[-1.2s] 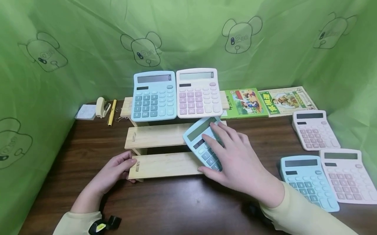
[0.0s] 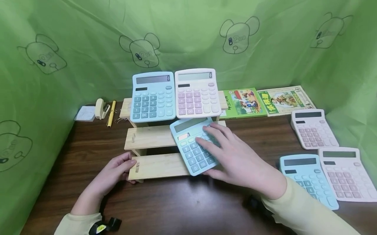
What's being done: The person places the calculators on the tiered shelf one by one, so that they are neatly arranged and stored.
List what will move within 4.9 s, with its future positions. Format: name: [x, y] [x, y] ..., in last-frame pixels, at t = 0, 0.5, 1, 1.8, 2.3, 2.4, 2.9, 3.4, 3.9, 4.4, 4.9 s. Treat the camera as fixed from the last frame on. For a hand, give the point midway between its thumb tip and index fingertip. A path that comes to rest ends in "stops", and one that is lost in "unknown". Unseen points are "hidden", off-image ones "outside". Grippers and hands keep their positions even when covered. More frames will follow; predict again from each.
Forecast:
light blue calculator: [197, 145] [190, 144] [182, 140] [173, 136] [165, 135] [162, 136] [156, 135] [154, 132] stops
right hand: [199, 157] [196, 156] [188, 154] [182, 151] [176, 149] [174, 150] [170, 150] [168, 151] [173, 154] [195, 159] [224, 160]

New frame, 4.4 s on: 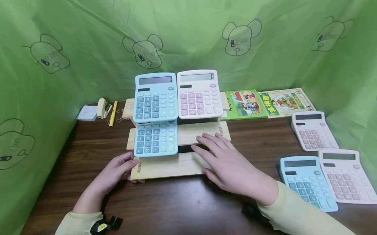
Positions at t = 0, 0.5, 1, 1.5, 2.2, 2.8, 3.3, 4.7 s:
light blue calculator: [307, 182] [307, 182] [307, 182] [307, 182] [305, 180] [298, 177] [290, 174] [237, 145]
right hand: [197, 159] [225, 161] [260, 162] [285, 169] [284, 174] [277, 169] [271, 168] [222, 154]

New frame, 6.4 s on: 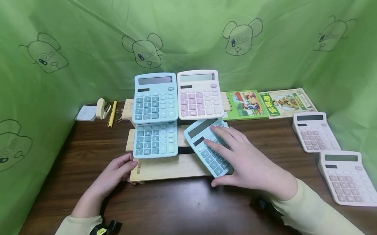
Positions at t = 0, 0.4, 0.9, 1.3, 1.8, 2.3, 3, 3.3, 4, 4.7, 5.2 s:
light blue calculator: [212, 146] [206, 144] [204, 143] [203, 142] [202, 138] [201, 134] stops
right hand: [208, 163] [209, 158] [209, 156] [208, 154] [206, 151] [203, 148] [201, 144] [203, 144] [231, 138] [273, 117] [288, 125]

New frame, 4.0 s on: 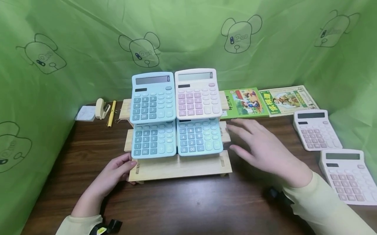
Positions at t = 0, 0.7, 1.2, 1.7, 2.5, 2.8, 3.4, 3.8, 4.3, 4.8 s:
pale pink calculator: [317, 129] [317, 129] [316, 129] [313, 130] [299, 130] [291, 131] [270, 133] [265, 133] stops
right hand: [229, 137] [273, 115] [288, 123] [285, 119] [273, 120] [268, 122] [249, 132] [264, 122] [265, 124] [266, 125]

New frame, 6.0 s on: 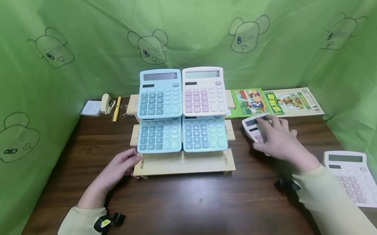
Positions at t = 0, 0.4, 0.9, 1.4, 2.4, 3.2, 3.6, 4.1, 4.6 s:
pale pink calculator: [266, 134] [265, 150] [250, 174] [236, 180] [208, 175] [186, 166] [173, 165] [164, 165] [162, 165]
right hand: [256, 132] [254, 152] [236, 182] [224, 189] [201, 192] [193, 184] [181, 185] [170, 182] [169, 183]

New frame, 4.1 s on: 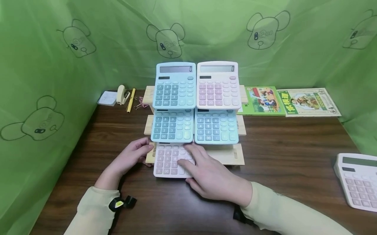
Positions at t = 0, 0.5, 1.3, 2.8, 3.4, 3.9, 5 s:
pale pink calculator: [365, 181] [365, 181] [365, 181] [365, 181] [369, 182] [357, 175] [319, 158]
right hand: [181, 172] [179, 173] [197, 180] [311, 140] [352, 158] [346, 156] [307, 155]

